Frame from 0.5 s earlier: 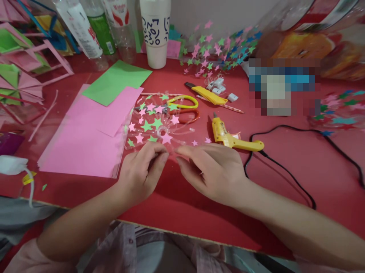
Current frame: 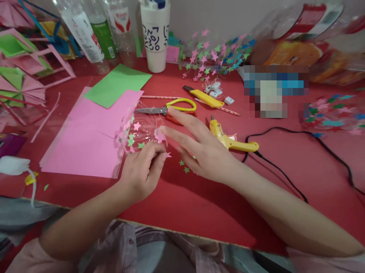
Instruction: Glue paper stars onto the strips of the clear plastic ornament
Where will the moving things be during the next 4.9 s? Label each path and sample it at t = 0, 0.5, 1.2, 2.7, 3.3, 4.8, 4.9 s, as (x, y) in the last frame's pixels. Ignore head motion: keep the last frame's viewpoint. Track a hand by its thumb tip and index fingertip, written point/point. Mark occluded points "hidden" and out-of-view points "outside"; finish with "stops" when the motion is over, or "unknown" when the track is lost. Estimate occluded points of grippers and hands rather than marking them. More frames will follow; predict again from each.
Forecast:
clear plastic ornament with pink and green stars: (143, 133) (144, 131) (155, 121) (152, 122) (164, 126) (167, 127) (169, 125)
left hand: (162, 153)/(162, 158) (159, 148)/(153, 157) (157, 142)/(160, 144) (104, 107)/(123, 109) (136, 102)/(152, 111) (165, 121)/(164, 107) (165, 121)/(164, 107)
right hand: (183, 143)/(162, 130) (164, 137)/(156, 124) (162, 133)/(165, 130) (168, 120)/(166, 108) (179, 117)/(178, 108) (183, 128)/(181, 114) (188, 130)/(180, 117)

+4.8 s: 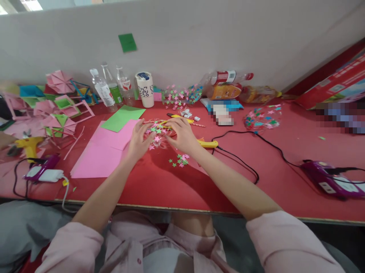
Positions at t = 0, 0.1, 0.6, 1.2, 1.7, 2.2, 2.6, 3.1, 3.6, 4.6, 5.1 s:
left hand: (155, 132)/(154, 125) (155, 132)/(154, 125) (153, 132)/(152, 124) (152, 133)/(150, 125) (152, 134)/(150, 123) (163, 130)/(161, 127) (161, 130)/(161, 130) (160, 130)/(161, 128) stops
right hand: (166, 135)/(163, 127) (169, 135)/(163, 129) (170, 130)/(166, 132) (170, 130)/(164, 126) (171, 130)/(166, 129) (167, 131)/(163, 126) (169, 129)/(166, 126) (170, 128)/(167, 127) (170, 134)/(164, 127) (169, 134)/(167, 134) (169, 136)/(164, 130)

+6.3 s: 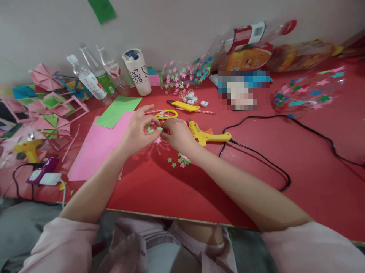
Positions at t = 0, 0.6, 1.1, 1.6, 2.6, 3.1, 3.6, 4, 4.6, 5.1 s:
clear plastic ornament with pink and green stars: (156, 134) (155, 132) (155, 131) (151, 130) stops
left hand: (158, 130)/(158, 126) (153, 128)/(151, 126) (141, 116)/(143, 107) (118, 122)/(134, 122) (113, 133)/(121, 130) (142, 152)/(143, 143) (139, 149)/(140, 141) (140, 151)/(140, 142) (135, 160)/(134, 163) (160, 172)/(161, 172)
right hand: (161, 131)/(159, 133) (162, 125)/(163, 127) (169, 102)/(171, 105) (167, 116)/(168, 107) (166, 111)/(169, 102) (151, 153)/(145, 146) (151, 153)/(148, 146) (162, 144)/(156, 138) (176, 160)/(176, 160) (173, 160)/(175, 162)

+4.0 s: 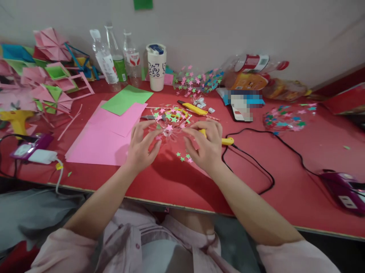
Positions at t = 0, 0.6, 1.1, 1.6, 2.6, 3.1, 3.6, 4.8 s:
yellow hot glue gun: (210, 137) (210, 137) (210, 137) (210, 137) (210, 137) (206, 137) (224, 146) (208, 167)
small green paper star: hidden hidden hidden hidden (178, 158) (174, 156) (173, 153) (170, 150)
left hand: (159, 140)/(163, 132) (154, 148)/(154, 150) (174, 163)/(173, 164) (175, 159)/(176, 161) (177, 159)/(175, 164) (172, 156)/(168, 163) (170, 153)/(169, 160) (167, 152)/(169, 156)
right hand: (186, 136)/(182, 130) (193, 154)/(191, 154) (182, 155)/(183, 158) (182, 157)/(180, 157) (179, 160)/(179, 162) (219, 141)/(213, 134) (212, 148)/(215, 145) (196, 172)/(205, 172)

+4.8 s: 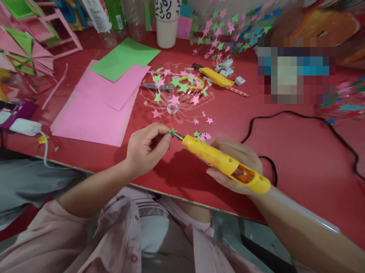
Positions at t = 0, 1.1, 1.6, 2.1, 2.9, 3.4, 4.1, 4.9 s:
yellow hot glue gun: (224, 162) (224, 163) (223, 162) (267, 137) (227, 127) (233, 122) stops
small green paper star: (172, 132) (172, 132) (172, 132) (175, 135) (182, 140) (184, 146) (179, 122) (173, 121)
left hand: (167, 134)/(169, 141) (169, 134)/(169, 141) (168, 134)/(168, 140) (171, 136)/(174, 142) (181, 141)/(179, 147) (182, 146)/(180, 154) (166, 124)/(169, 111) (167, 120)/(173, 113)
right hand: (204, 167)/(217, 167) (202, 167)/(221, 169) (201, 168)/(220, 169) (238, 132)/(241, 130) (232, 127)/(221, 122) (191, 147)/(187, 152) (183, 123)/(184, 125) (178, 118)/(175, 123)

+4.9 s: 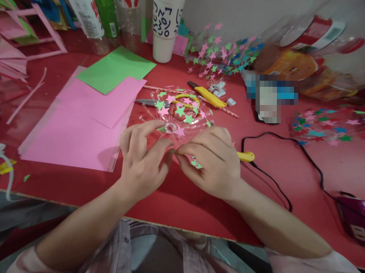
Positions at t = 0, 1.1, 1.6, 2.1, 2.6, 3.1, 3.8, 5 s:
clear plastic ornament with pink and green stars: (180, 118) (179, 118) (180, 119) (179, 118) (179, 119) (179, 118) (178, 117) (180, 126)
left hand: (167, 149)/(174, 143) (168, 151)/(172, 149) (169, 149)/(175, 147) (169, 149)/(174, 147) (168, 147)/(174, 148) (168, 147)/(175, 148) (168, 145)/(173, 140) (182, 180)/(175, 181)
right hand: (180, 150)/(177, 155) (180, 147)/(179, 150) (180, 147)/(180, 151) (180, 147)/(179, 150) (179, 148)/(178, 150) (178, 147)/(178, 149) (180, 146)/(179, 145) (188, 171)/(188, 167)

